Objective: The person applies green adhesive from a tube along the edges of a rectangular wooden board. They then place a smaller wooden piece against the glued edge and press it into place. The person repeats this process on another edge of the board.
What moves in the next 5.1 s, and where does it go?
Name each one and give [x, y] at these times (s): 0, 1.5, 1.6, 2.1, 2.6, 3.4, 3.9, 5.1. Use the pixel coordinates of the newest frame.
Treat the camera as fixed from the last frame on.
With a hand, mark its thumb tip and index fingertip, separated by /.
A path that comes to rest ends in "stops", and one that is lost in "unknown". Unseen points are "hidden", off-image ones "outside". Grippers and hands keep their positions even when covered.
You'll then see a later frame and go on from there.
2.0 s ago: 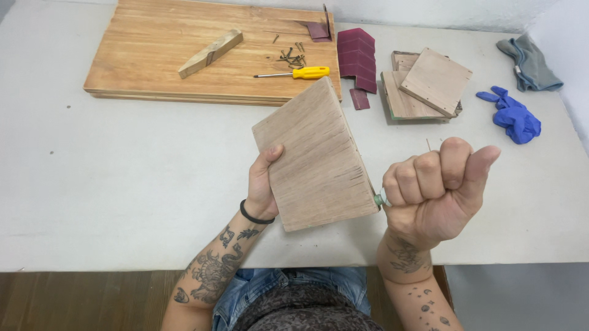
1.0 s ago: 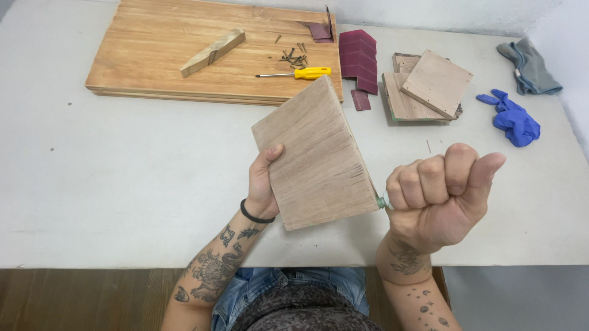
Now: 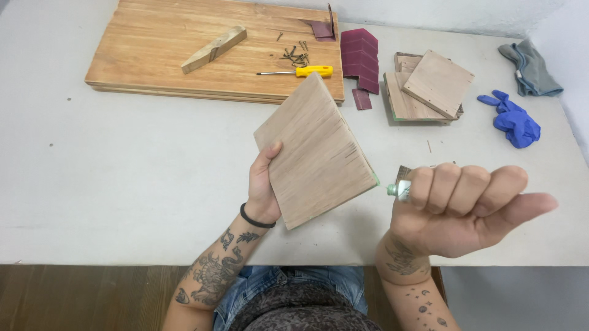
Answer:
square plywood board: [315, 153] [313, 166] [312, 166] [313, 167] [300, 129] [299, 89] [315, 74] [415, 50]
white and green adhesive tube: [407, 191] [446, 158] [452, 155] [449, 151] [469, 121] [368, 113] [349, 141] [468, 126]
small white tube cap: hidden hidden hidden hidden [275, 176] [274, 142] [278, 147] [192, 117]
left hand: [279, 145]/[299, 140] [273, 164]/[291, 155] [272, 164]/[290, 155] [274, 165]/[288, 156] [269, 138]/[278, 137] [253, 81]/[267, 86] [229, 108]/[296, 92] [248, 114]/[217, 67]
right hand: [547, 204]/[483, 208] [446, 154]/[467, 149] [449, 153]/[473, 148] [456, 146]/[473, 138] [481, 97]/[485, 100] [356, 113]/[345, 105] [359, 89]/[339, 87] [434, 112]/[488, 99]

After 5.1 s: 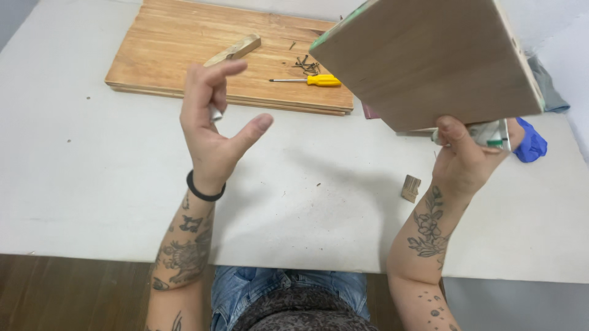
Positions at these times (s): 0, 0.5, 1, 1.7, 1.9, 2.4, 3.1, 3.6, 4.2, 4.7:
square plywood board: [428, 60] [414, 110] [386, 146] [352, 153] [356, 158] [359, 173] [363, 179] [356, 174] stops
white and green adhesive tube: [479, 135] [467, 129] [471, 148] [480, 187] [468, 182] [455, 178] [402, 176] [394, 169] [399, 172] [397, 174]
left hand: [268, 113]/[241, 68] [329, 208]/[310, 116] [324, 143]/[350, 135] [316, 177]/[327, 147] [320, 178]/[331, 152] [324, 198]/[332, 165] [321, 193]/[334, 174] [321, 190]/[332, 173] [324, 193]/[340, 171] [327, 192]/[341, 171]
right hand: [445, 121]/[499, 109] [427, 126]/[446, 124] [424, 136]/[416, 117] outside/[560, 216] outside/[545, 217] outside/[527, 220] [515, 168]/[464, 194] [493, 153]/[451, 180] [504, 157]/[461, 183] [505, 162]/[461, 188]

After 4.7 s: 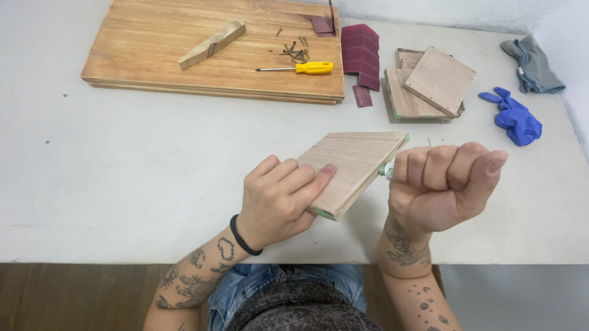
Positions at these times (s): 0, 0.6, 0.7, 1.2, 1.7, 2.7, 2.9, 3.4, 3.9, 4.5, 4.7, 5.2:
square plywood board: [351, 170] [352, 169] [350, 168] [348, 169] [336, 157] [346, 170] [348, 170] [351, 181] [348, 183] [347, 182] [345, 181] [341, 180]
white and green adhesive tube: [389, 170] [390, 172] [391, 166] [438, 170] [448, 144] [424, 181] [427, 189] [416, 183] [412, 190] [407, 193] [404, 195] [412, 191]
left hand: [318, 190]/[332, 167] [322, 190]/[333, 166] [326, 191]/[331, 166] [304, 188]/[322, 168] [313, 183]/[312, 160] [311, 193]/[320, 168] [304, 189]/[320, 168] [291, 209]/[323, 179] [298, 208]/[322, 182] [297, 207]/[322, 181] [298, 205]/[320, 181] [292, 202]/[317, 180]
right hand: [501, 156]/[455, 183] [501, 158]/[456, 185] [502, 152]/[456, 178] [544, 153]/[480, 175] [441, 155]/[478, 136] [442, 184]/[453, 176] [447, 197]/[459, 187] [427, 191]/[436, 172] [421, 201]/[438, 188] [417, 204]/[432, 192] [414, 206]/[429, 193] [422, 202]/[438, 189]

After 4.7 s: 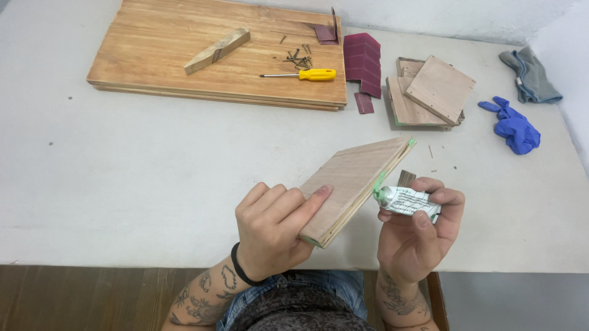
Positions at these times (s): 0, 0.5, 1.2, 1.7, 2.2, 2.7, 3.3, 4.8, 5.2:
square plywood board: [352, 187] [348, 186] [349, 188] [343, 186] [325, 210] [322, 222] [324, 224] [324, 222] [309, 231]
white and green adhesive tube: [410, 201] [417, 197] [413, 198] [449, 190] [488, 184] [478, 181] [471, 180] [475, 178] [471, 184]
left hand: [305, 211]/[328, 186] [299, 207]/[324, 186] [301, 214]/[325, 187] [294, 210]/[319, 185] [299, 257]/[300, 211] [287, 227]/[296, 223] [287, 227]/[298, 225] [280, 230]/[292, 221] [287, 237]/[291, 219]
right hand: [419, 212]/[434, 200] [427, 208]/[443, 196] [422, 210]/[439, 199] [451, 205]/[477, 184] [516, 192]/[521, 158] [507, 184]/[501, 150] [496, 185]/[496, 154] [502, 181]/[500, 151] [493, 186]/[503, 157]

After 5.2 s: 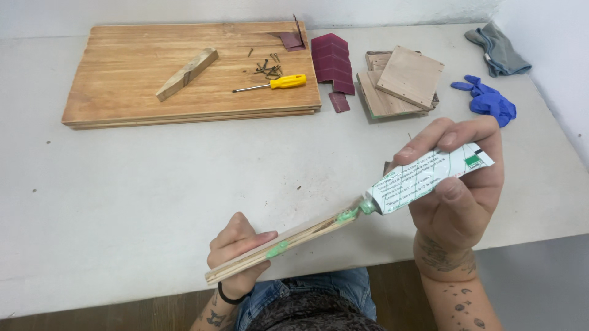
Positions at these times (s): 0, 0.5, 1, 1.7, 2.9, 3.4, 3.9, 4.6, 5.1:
square plywood board: [290, 243] [284, 243] [283, 242] [285, 242] [285, 224] [299, 200] [287, 142] [273, 115] [277, 112]
white and green adhesive tube: [425, 177] [420, 194] [416, 191] [411, 188] [423, 178] [439, 175] [413, 160] [339, 203] [293, 196]
small white tube cap: hidden hidden hidden hidden hidden hidden [263, 196] [265, 174] hidden
left hand: [268, 253]/[271, 234] [262, 259]/[271, 235] [260, 258]/[270, 234] [260, 258]/[269, 235] [238, 238]/[240, 202] [252, 212]/[258, 185] [252, 155]/[263, 151] [234, 136]/[253, 137] [239, 129]/[268, 129]
right hand: [444, 178]/[451, 148] [441, 196]/[440, 162] [437, 192]/[435, 159] [430, 189]/[429, 156] [443, 177]/[439, 156] [460, 177]/[458, 152] [418, 157]/[434, 135] [334, 213]/[351, 203] [290, 204]/[294, 203]

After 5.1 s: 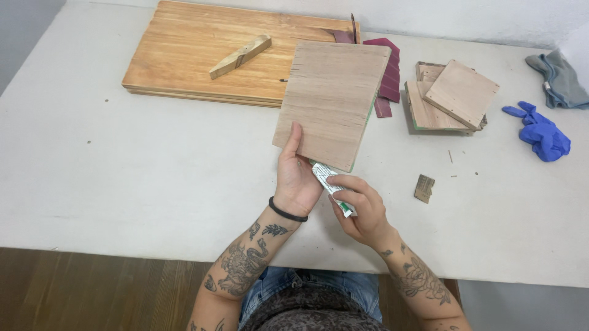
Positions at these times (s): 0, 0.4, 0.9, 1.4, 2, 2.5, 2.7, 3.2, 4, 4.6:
square plywood board: [331, 104] [335, 104] [344, 115] [345, 118] [327, 148] [371, 153] [372, 149] [354, 142] [340, 135] [316, 120]
white and green adhesive tube: [333, 188] [341, 191] [363, 184] [362, 186] [455, 177] [482, 179] [484, 176] [481, 178] stops
left hand: [294, 115]/[316, 121] [296, 116]/[316, 118] [303, 121]/[319, 127] [304, 125]/[321, 131] [309, 168]/[300, 150] [325, 182]/[340, 154] [332, 177]/[342, 147] [313, 139]/[320, 136] [300, 143]/[317, 141] [282, 128]/[288, 121]
right hand: [328, 196]/[334, 195] [338, 194]/[344, 190] [346, 178]/[343, 169] [355, 189]/[345, 170] [457, 178]/[444, 184] [476, 177]/[472, 181] [477, 172]/[476, 179] [473, 173]/[480, 178] [468, 174]/[475, 179] [454, 169]/[489, 156]

